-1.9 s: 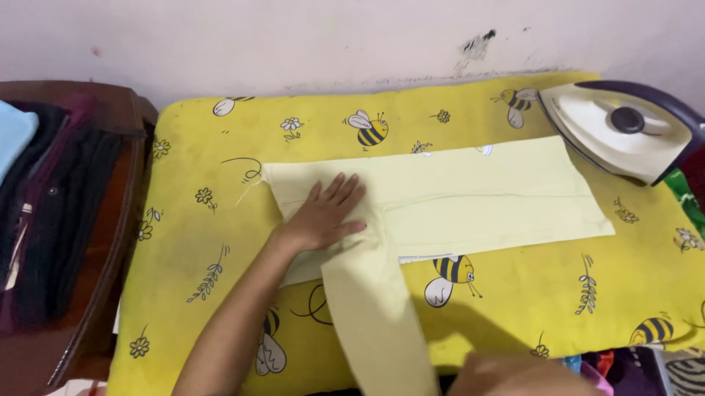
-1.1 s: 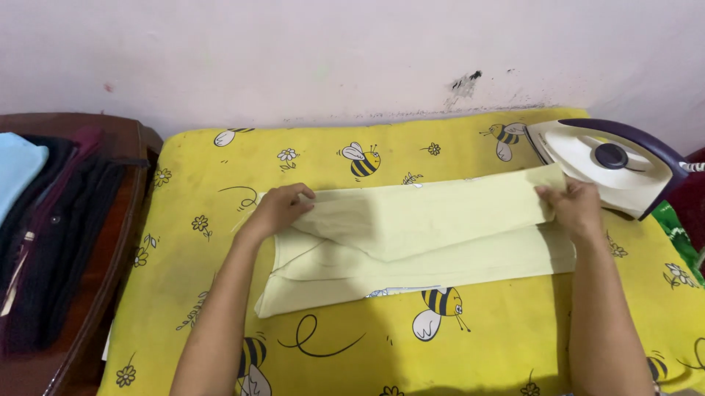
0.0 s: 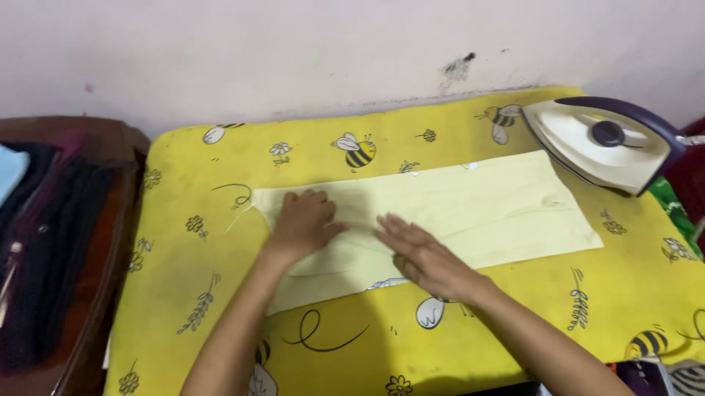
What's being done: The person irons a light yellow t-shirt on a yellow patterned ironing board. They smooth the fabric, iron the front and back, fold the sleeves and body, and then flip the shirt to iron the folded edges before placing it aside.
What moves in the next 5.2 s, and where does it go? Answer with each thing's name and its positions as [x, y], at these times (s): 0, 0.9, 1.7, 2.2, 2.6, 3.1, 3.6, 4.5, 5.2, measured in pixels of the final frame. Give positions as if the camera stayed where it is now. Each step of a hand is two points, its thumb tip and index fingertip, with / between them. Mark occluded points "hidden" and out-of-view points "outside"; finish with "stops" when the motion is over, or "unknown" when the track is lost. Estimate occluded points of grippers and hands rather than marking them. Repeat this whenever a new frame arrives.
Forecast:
light yellow t-shirt: [421, 229] [424, 224] [409, 227] [415, 226] [415, 226] [415, 226] [415, 226] [364, 225] [348, 236]
white and purple iron: [604, 143] [598, 141] [334, 213] [343, 214] [542, 194] [597, 189] [593, 129] [598, 133] [598, 133]
left hand: [348, 228]/[332, 225] [280, 213]/[284, 198] [263, 221]/[272, 188] [260, 178]/[254, 150] [352, 229]/[339, 190] [355, 229]/[343, 189] [373, 213]/[355, 173] [275, 190]/[319, 178] [291, 243]/[260, 195]
right hand: [399, 257]/[373, 226] [590, 121]/[611, 106] [312, 205]/[339, 188] [312, 204]/[340, 185] [511, 150]/[553, 159] [576, 166]/[621, 165] [565, 126]/[588, 122] [380, 186]/[369, 156] [374, 215]/[384, 186]

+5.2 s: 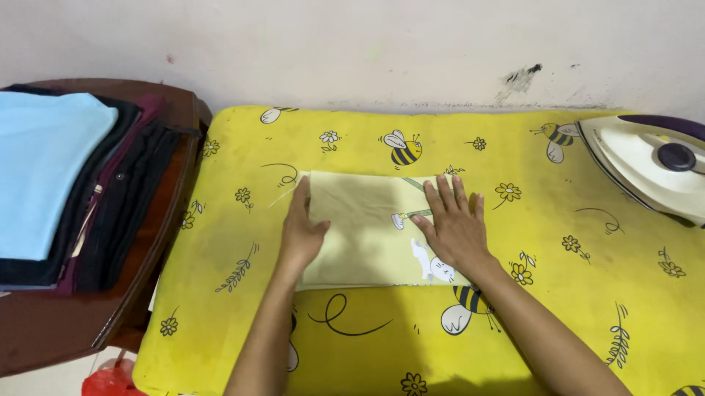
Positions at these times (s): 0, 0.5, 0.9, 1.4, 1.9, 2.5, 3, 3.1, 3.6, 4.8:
light yellow t-shirt: [380, 231] [382, 230] [416, 205] [432, 196] [431, 197] [434, 216] [435, 210] [433, 213] [439, 210] [436, 215]
left hand: [328, 226]/[306, 177] [335, 243]/[302, 231] [353, 155]/[355, 154] [401, 259]/[391, 262] [405, 270]/[397, 275] [387, 199]/[378, 218] [388, 143]/[380, 159] [390, 147]/[380, 161] [397, 246]/[373, 216] [447, 177]/[433, 155]
right hand: [413, 213]/[426, 187] [429, 188]/[427, 173] [482, 221]/[485, 215] [507, 246]/[512, 246] [509, 248]/[511, 254] [489, 209]/[491, 221] [487, 151]/[491, 161] [482, 156]/[486, 163] [517, 242]/[522, 215] [449, 175]/[459, 151]

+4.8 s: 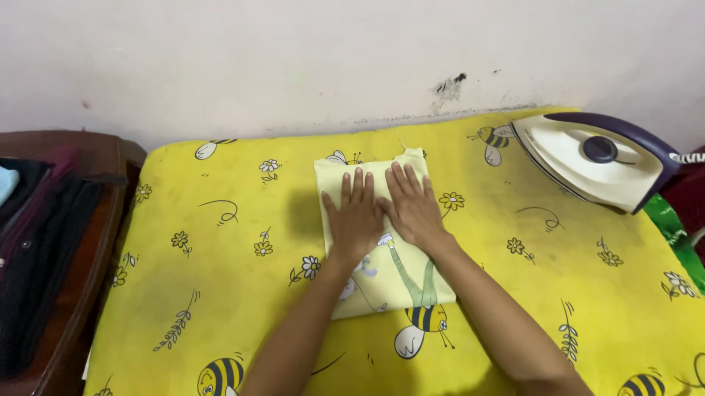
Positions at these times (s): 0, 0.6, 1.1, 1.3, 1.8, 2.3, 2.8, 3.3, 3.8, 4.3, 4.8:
light yellow t-shirt: [383, 234] [383, 234] [383, 234] [383, 234] [383, 234] [383, 234] [383, 234] [383, 234] [380, 235] [457, 294] [384, 216]
white and purple iron: [595, 160] [592, 157] [467, 215] [397, 202] [383, 204] [406, 208] [414, 250] [469, 285] [546, 176] [550, 182] [550, 182]
left hand: [382, 198]/[369, 176] [383, 197]/[363, 173] [417, 332]/[398, 279] [417, 340]/[398, 284] [418, 353]/[401, 294] [411, 360]/[398, 302] [328, 333]/[335, 320] [332, 321]/[331, 323] [426, 302]/[435, 277] [499, 378]/[498, 366] [365, 287]/[346, 256]
right hand: [383, 196]/[393, 169] [565, 132]/[596, 107] [434, 197]/[472, 183] [358, 188]/[396, 178] [345, 205]/[372, 179] [363, 194]/[400, 181] [375, 241]/[408, 217] [442, 277]/[471, 260] [513, 143]/[551, 126] [466, 205]/[484, 199] [361, 195]/[377, 167]

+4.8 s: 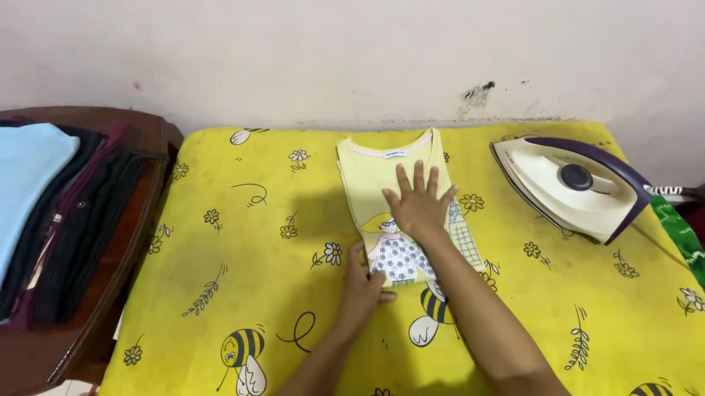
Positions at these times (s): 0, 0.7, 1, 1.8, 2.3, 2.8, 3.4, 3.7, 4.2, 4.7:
light yellow t-shirt: [405, 209] [400, 234] [398, 244] stops
white and purple iron: [569, 187] [569, 187] [569, 187] [569, 187] [569, 187] [562, 183] [391, 179] [400, 163] [453, 199] [536, 181]
left hand: [385, 271]/[367, 242] [338, 287]/[341, 277] [344, 303]/[339, 311] [358, 297]/[348, 286] [428, 304]/[429, 263] [431, 343]/[424, 289] [434, 363]/[420, 294] [432, 363]/[419, 293] [431, 359]/[420, 294] [349, 311]/[345, 292]
right hand: [386, 185]/[402, 162] [430, 305]/[432, 304] [366, 175]/[369, 178] [400, 145]/[401, 143] [447, 160]/[452, 163] [524, 145]/[557, 155] [353, 175]/[386, 161] [360, 160]/[393, 144] [413, 186]/[448, 178] [478, 205]/[501, 219]

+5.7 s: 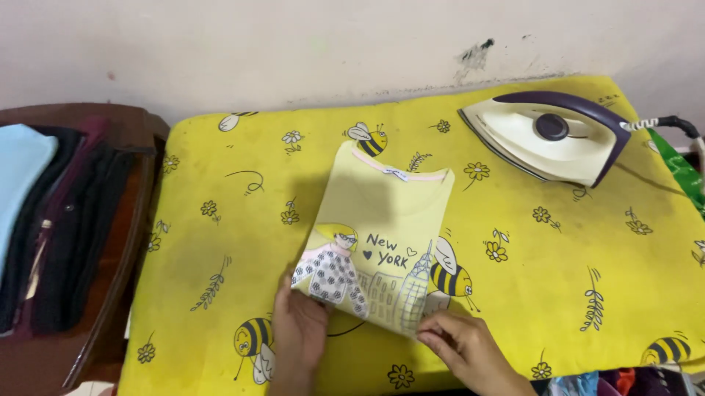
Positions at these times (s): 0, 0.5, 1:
light yellow t-shirt: [377, 240] [367, 268] outside
left hand: [298, 278]/[314, 270] [319, 323]/[302, 297] outside
right hand: [421, 336]/[423, 333] [437, 247]/[428, 244] [21, 73]/[25, 42]

